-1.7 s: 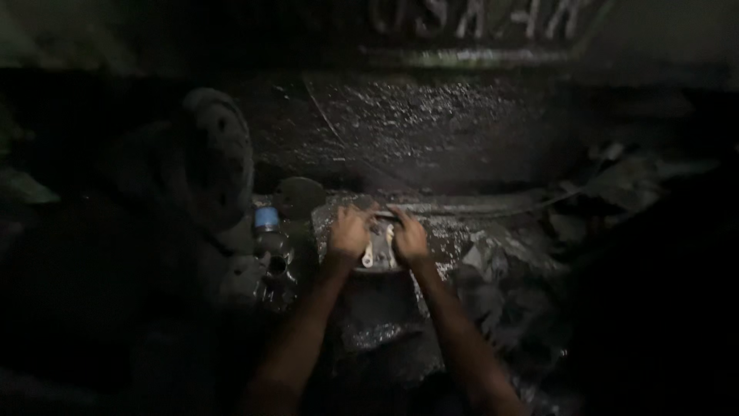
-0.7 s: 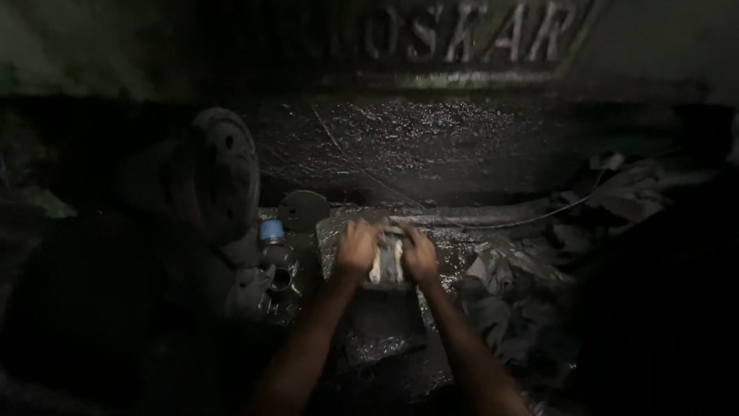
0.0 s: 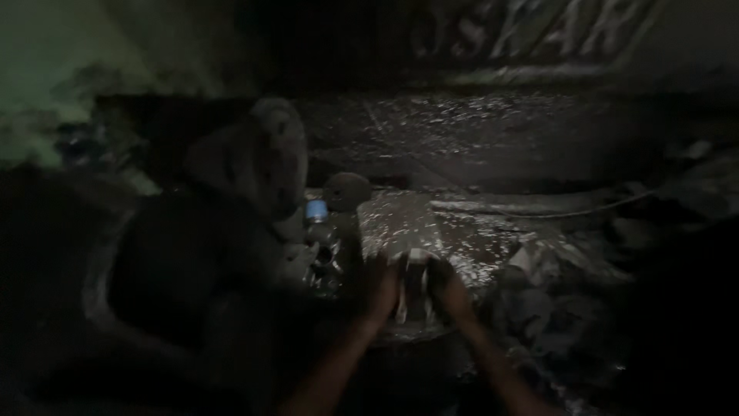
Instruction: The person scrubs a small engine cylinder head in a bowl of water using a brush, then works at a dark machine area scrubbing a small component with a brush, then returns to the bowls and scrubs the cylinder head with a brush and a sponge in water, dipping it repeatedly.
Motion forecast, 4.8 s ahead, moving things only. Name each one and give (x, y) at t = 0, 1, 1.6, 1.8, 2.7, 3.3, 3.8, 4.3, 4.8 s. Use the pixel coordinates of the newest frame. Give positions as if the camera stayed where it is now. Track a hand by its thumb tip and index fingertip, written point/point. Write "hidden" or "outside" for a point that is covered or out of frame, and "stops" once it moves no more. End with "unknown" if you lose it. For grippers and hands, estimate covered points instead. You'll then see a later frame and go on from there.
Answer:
finned metal cylinder head: (413, 291) (417, 291) (414, 323) (418, 269) (423, 301) (423, 309) (420, 305) (418, 316) (414, 297)
left hand: (400, 264)/(401, 258) (398, 268)/(405, 261) (408, 289)/(419, 280) (410, 249)/(417, 235) (409, 269)/(409, 254) (406, 266)/(410, 261) (408, 259)/(404, 263) (406, 268)/(404, 257) (408, 240)/(406, 235)
right hand: (434, 275)/(427, 257) (434, 266)/(433, 255) (437, 305)/(430, 285) (436, 252)/(436, 234) (439, 273)/(437, 246) (439, 280)/(440, 258) (441, 276)/(435, 260) (440, 273)/(438, 263) (431, 258)/(431, 250)

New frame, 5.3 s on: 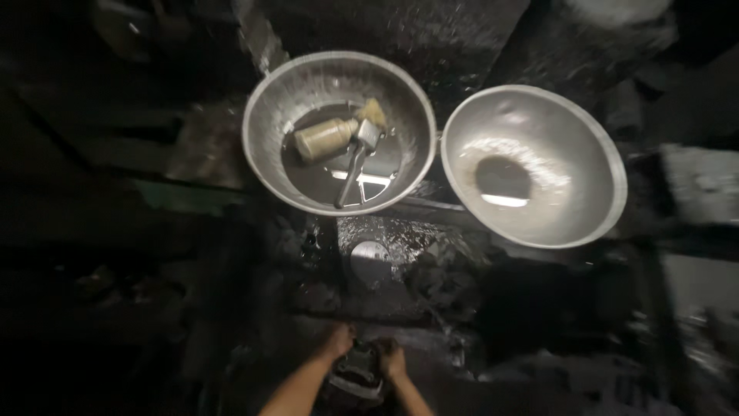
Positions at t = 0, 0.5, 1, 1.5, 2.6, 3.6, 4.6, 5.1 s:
finned metal cylinder head: (359, 372) outside (326, 409) (251, 306) (258, 128) (309, 130) (314, 135) (304, 135)
dark-handled cleaning brush: (360, 154) (360, 154) (360, 154) (365, 157) (434, 128) (385, 138) (384, 157) (442, 130)
left hand: (360, 324)/(363, 316) (346, 379)/(382, 381) (168, 407)/(248, 362) (163, 287)/(216, 258) (194, 123)/(236, 122) (256, 127)/(292, 128) (254, 147)/(289, 140) (250, 144)/(283, 136)
right hand: (372, 336)/(380, 332) (492, 352)/(424, 335) (412, 324)/(367, 309) (378, 176)/(360, 149) (409, 153)/(413, 119) (362, 160)/(350, 143) (372, 170)/(354, 147) (395, 166)/(387, 152)

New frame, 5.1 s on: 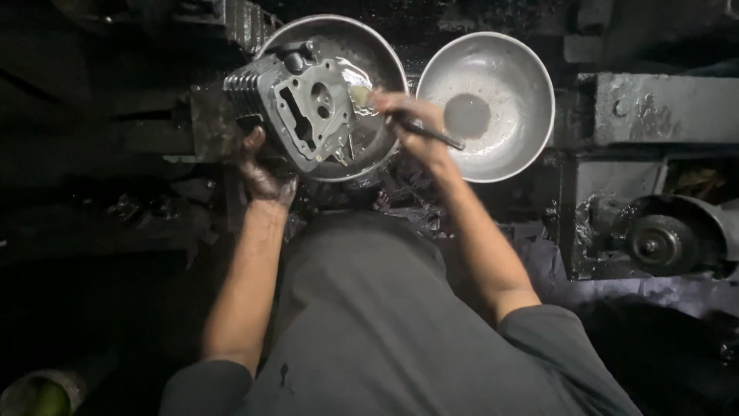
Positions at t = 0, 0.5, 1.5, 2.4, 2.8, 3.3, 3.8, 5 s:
finned metal cylinder head: (296, 109) (294, 114) (273, 109) (284, 109) (289, 113) (286, 123) (246, 106) (281, 109)
dark-handled cleaning brush: (408, 121) (386, 92) (395, 120) (375, 147) (355, 192) (405, 113) (364, 127) (404, 109)
left hand: (257, 130)/(277, 109) (255, 126)/(273, 104) (227, 133)/(255, 108) (244, 117)/(263, 99) (237, 122)/(266, 103) (235, 133)/(263, 114) (171, 128)/(205, 89) (226, 126)/(255, 101)
right hand: (375, 133)/(367, 127) (371, 96)/(364, 90) (373, 121)/(354, 107) (357, 141)/(346, 128) (335, 171)/(322, 166) (372, 116)/(363, 99) (369, 138)/(355, 125) (368, 108)/(362, 91)

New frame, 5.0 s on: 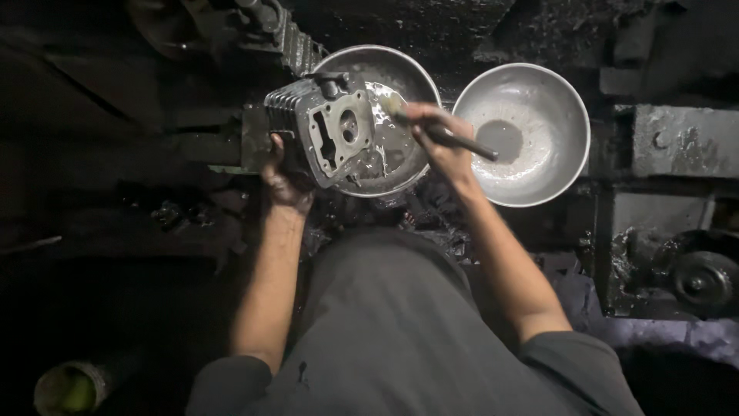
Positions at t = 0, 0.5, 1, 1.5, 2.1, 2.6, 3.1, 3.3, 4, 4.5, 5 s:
finned metal cylinder head: (322, 128) (313, 126) (321, 125) (306, 115) (331, 118) (332, 122) (329, 125) (331, 128) (327, 124) (328, 131) (331, 118)
dark-handled cleaning brush: (439, 133) (428, 152) (410, 127) (425, 117) (409, 128) (404, 127) (421, 155) (389, 190) (379, 189) (427, 125) (413, 122)
left hand: (272, 142)/(300, 121) (263, 135)/(292, 116) (266, 137)/(296, 111) (256, 132)/(286, 106) (280, 125)/(308, 110) (292, 126)/(312, 115) (277, 128)/(307, 109) (283, 136)/(309, 122) (279, 133)/(306, 121) (278, 135)/(308, 121) (277, 121)/(303, 108)
right hand: (403, 131)/(399, 115) (395, 157)/(387, 150) (391, 128)/(388, 115) (393, 125)/(388, 111) (391, 130)/(385, 115) (395, 129)/(382, 118) (394, 157)/(388, 149) (389, 163)/(379, 155) (375, 178)/(367, 163) (401, 126)/(395, 118) (406, 117)/(400, 103)

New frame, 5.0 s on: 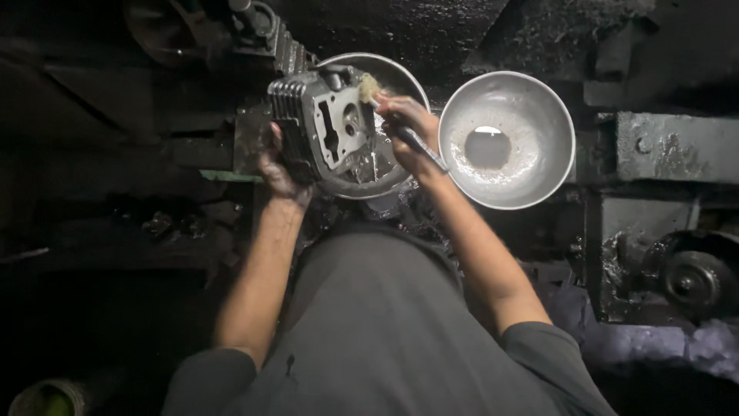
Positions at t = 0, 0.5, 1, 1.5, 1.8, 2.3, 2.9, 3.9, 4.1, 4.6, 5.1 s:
finned metal cylinder head: (322, 121) (311, 102) (332, 123) (323, 123) (325, 128) (377, 93) (360, 104) (331, 121) (335, 122) (331, 97) (327, 92)
dark-handled cleaning brush: (402, 126) (415, 92) (412, 115) (409, 180) (422, 134) (425, 121) (446, 121) (387, 99) (390, 113) (416, 97) (425, 144)
left hand: (268, 124)/(294, 112) (257, 111)/(281, 91) (282, 124)/(302, 113) (265, 127)/(295, 111) (281, 131)/(304, 117) (345, 149)/(342, 137) (319, 150)/(339, 128) (328, 137)/(300, 117) (327, 137)/(305, 115) (312, 131)/(319, 120) (315, 123)/(316, 107)
right hand: (395, 121)/(389, 107) (387, 94)/(387, 82) (392, 123)/(385, 108) (397, 181)/(386, 164) (396, 135)/(390, 121) (422, 109)/(389, 96) (439, 100)/(415, 87) (374, 112)/(358, 93) (379, 112)/(375, 110) (392, 102)/(392, 97) (399, 158)/(398, 151)

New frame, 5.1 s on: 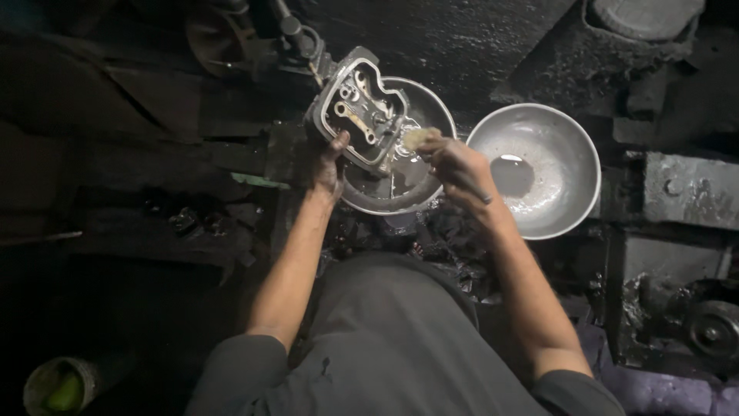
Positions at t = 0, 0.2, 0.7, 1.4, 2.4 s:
finned metal cylinder head: (359, 111) (362, 111) (368, 121) (384, 135) (288, 225)
dark-handled cleaning brush: (449, 168) (432, 166) (424, 161) (456, 152) (412, 146)
left hand: (345, 139)/(347, 124) (350, 140)/(354, 130) (368, 150)/(340, 123) (389, 168)/(358, 141) (272, 273)/(275, 246)
right hand: (423, 179)/(422, 172) (429, 169)/(429, 163) (423, 170)/(416, 153) (443, 149)/(446, 147) (412, 155)/(401, 139)

